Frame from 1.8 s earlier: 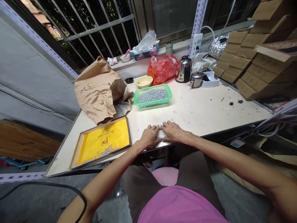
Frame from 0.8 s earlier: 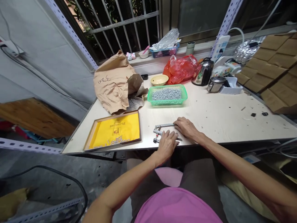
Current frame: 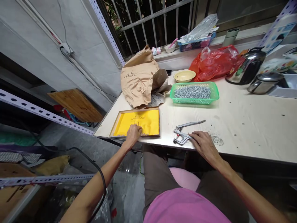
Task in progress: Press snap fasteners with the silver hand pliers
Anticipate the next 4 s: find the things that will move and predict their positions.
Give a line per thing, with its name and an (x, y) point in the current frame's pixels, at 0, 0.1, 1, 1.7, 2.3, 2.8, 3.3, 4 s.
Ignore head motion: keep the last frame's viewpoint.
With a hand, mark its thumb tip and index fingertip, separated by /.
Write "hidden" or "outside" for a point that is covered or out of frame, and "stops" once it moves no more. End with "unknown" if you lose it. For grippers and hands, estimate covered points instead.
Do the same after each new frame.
silver hand pliers: (185, 133) (184, 132) (186, 129) (190, 126) (186, 120) (186, 120) (186, 122) (186, 127)
small metal fastener: hidden hidden hidden (178, 126) (176, 124) (173, 126) (177, 125) (181, 135)
left hand: (140, 129)/(142, 130) (139, 129)/(140, 129) (142, 125)/(144, 125) (180, 129)/(178, 127) (180, 125)/(175, 125) (177, 125)/(172, 126) (181, 124)/(176, 125) (186, 134)/(180, 137)
right hand: (190, 139)/(188, 135) (191, 139)/(188, 135) (194, 134)/(191, 132) (197, 129)/(195, 129) (185, 134)/(185, 132) (193, 102)/(188, 101) (197, 127)/(194, 128) (198, 132)/(195, 134)

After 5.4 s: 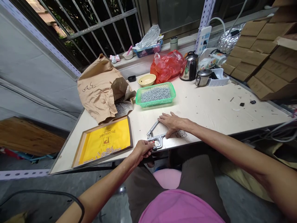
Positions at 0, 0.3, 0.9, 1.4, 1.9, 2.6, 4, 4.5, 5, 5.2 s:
silver hand pliers: (157, 134) (157, 135) (163, 132) (164, 131) (166, 132) (157, 131) (155, 132) (157, 133) stops
left hand: (159, 143)/(152, 148) (158, 143)/(153, 148) (163, 139)/(163, 130) (164, 137)/(163, 129) (165, 136)/(164, 135) (167, 144)/(166, 135) (150, 137)/(148, 140) (137, 107)/(136, 108) (103, 142)/(104, 144) (104, 150)/(104, 154)
right hand: (167, 138)/(158, 121) (166, 137)/(160, 123) (166, 136)/(165, 129) (169, 137)/(168, 130) (169, 136)/(169, 135) (168, 135)/(166, 133) (166, 134)/(163, 133) (168, 133)/(164, 132) (169, 137)/(167, 133) (169, 138)/(168, 133)

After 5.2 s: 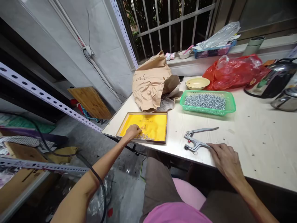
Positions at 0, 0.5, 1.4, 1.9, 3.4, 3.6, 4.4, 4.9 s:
silver hand pliers: (197, 140) (197, 140) (198, 137) (201, 136) (196, 141) (195, 141) (207, 144) (207, 144)
small metal fastener: hidden hidden hidden (184, 137) hidden (188, 147) hidden hidden
left hand: (141, 131)/(140, 133) (142, 137)/(140, 137) (180, 137)/(182, 138) (183, 138)/(183, 140) unknown
right hand: (210, 149)/(208, 144) (210, 150)/(209, 145) (212, 146)/(208, 142) (212, 145)/(208, 140) (202, 149)/(202, 133) (203, 149)/(204, 137) (205, 151)/(206, 141) (206, 148)/(207, 146)

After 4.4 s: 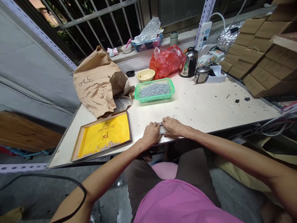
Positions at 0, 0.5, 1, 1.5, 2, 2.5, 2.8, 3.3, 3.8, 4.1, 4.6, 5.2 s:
silver hand pliers: (162, 129) (161, 130) (156, 129) (151, 135) (148, 139) (146, 132) (151, 133) (156, 129) stops
small metal fastener: hidden hidden hidden hidden hidden hidden (118, 135) (151, 135) (152, 136) stops
left hand: (160, 134)/(160, 127) (161, 133)/(160, 133) (164, 139)/(168, 135) (174, 160)/(175, 152) (93, 149)/(93, 153) (93, 150)/(93, 154) (118, 136)/(119, 136) (154, 134)/(150, 137) (155, 135)/(149, 141) stops
right hand: (164, 135)/(163, 127) (163, 132)/(164, 131) (166, 124)/(166, 124) (148, 141)/(149, 141) (135, 114)/(135, 112) (149, 130)/(149, 130) (162, 134)/(161, 137) (166, 131)/(164, 133) (166, 131)/(164, 132) (166, 131)/(164, 132) (163, 134)/(159, 122) (163, 133)/(162, 122)

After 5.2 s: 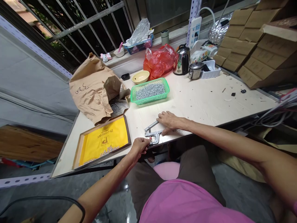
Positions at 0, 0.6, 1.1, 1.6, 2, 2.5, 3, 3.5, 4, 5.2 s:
silver hand pliers: (154, 132) (155, 132) (161, 128) (161, 126) (158, 126) (149, 132) (147, 138) (146, 131) (152, 130) (154, 132)
small metal fastener: hidden hidden hidden hidden hidden hidden hidden (109, 143) (147, 137) (150, 140)
left hand: (154, 138)/(149, 144) (151, 136)/(150, 138) (161, 133)/(160, 123) (161, 131)/(161, 130) (162, 133)/(163, 127) (177, 152)/(173, 141) (108, 150)/(110, 150) (109, 143)/(110, 144) (149, 136)/(148, 140) (154, 139)/(147, 145)
right hand: (162, 134)/(160, 122) (164, 133)/(163, 126) (165, 134)/(160, 124) (163, 130)/(164, 129) (163, 123)/(163, 123) (149, 138)/(150, 139) (134, 111)/(135, 110) (153, 131)/(153, 130) (163, 133)/(163, 134) (162, 135)/(157, 121)

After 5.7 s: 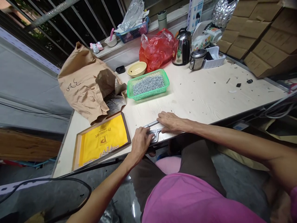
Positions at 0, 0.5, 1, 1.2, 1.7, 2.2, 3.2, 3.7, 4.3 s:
silver hand pliers: (155, 130) (161, 127) (160, 128) (156, 127) (149, 133) (147, 140) (151, 130) stops
small metal fastener: hidden hidden hidden hidden hidden hidden (144, 135) (149, 137) (149, 139)
left hand: (152, 134)/(151, 129) (160, 133)/(161, 123) (159, 132)/(160, 127) (163, 135)/(165, 128) (172, 147)/(173, 140) (105, 154)/(105, 155) (146, 136)/(144, 139) (150, 136)/(148, 143) (152, 138)/(148, 144)
right hand: (162, 131)/(161, 124) (164, 132)/(164, 124) (163, 131)/(163, 126) (164, 125)/(164, 122) (148, 136)/(149, 136) (138, 118)/(134, 114) (163, 127)/(165, 128) (165, 128)/(164, 129) (164, 133)/(154, 115)

